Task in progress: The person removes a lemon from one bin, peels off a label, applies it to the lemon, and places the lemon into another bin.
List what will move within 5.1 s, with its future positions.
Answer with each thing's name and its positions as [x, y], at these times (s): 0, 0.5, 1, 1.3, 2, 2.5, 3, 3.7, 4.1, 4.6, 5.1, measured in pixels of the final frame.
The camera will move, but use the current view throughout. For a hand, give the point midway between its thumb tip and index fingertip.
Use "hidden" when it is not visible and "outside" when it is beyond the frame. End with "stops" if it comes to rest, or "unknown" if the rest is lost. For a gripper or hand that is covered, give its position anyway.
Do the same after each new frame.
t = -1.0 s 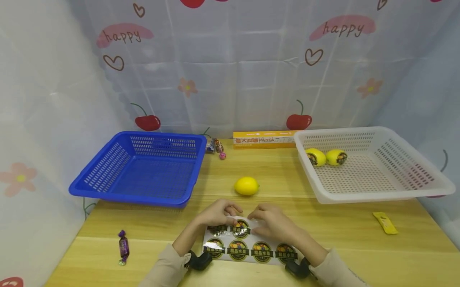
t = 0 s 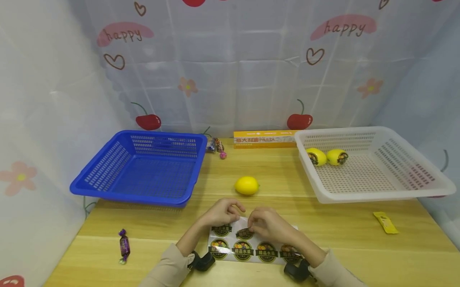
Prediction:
yellow lemon: [247, 186] [247, 186] [248, 184] [245, 172] [252, 153] [253, 151] [256, 152] [258, 156] [256, 158] [256, 161] [261, 164]
round black and gold sticker: [245, 234] [262, 205] [268, 191] [268, 178] [254, 155] [253, 155] [257, 156] [256, 159] [257, 162] [257, 164] [262, 165]
left hand: [243, 215] [244, 195] [253, 182] [249, 166] [250, 145] [249, 140] [252, 140] [254, 146] [256, 150] [248, 160] [247, 158]
right hand: [252, 228] [268, 203] [274, 188] [275, 175] [263, 152] [259, 152] [258, 151] [261, 151] [263, 153] [263, 157] [264, 157]

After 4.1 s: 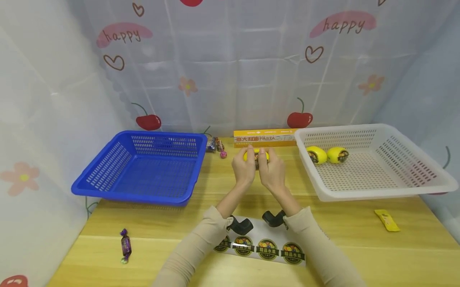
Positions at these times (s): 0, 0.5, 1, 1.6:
left hand: [256, 149] [248, 159] [247, 157] unknown

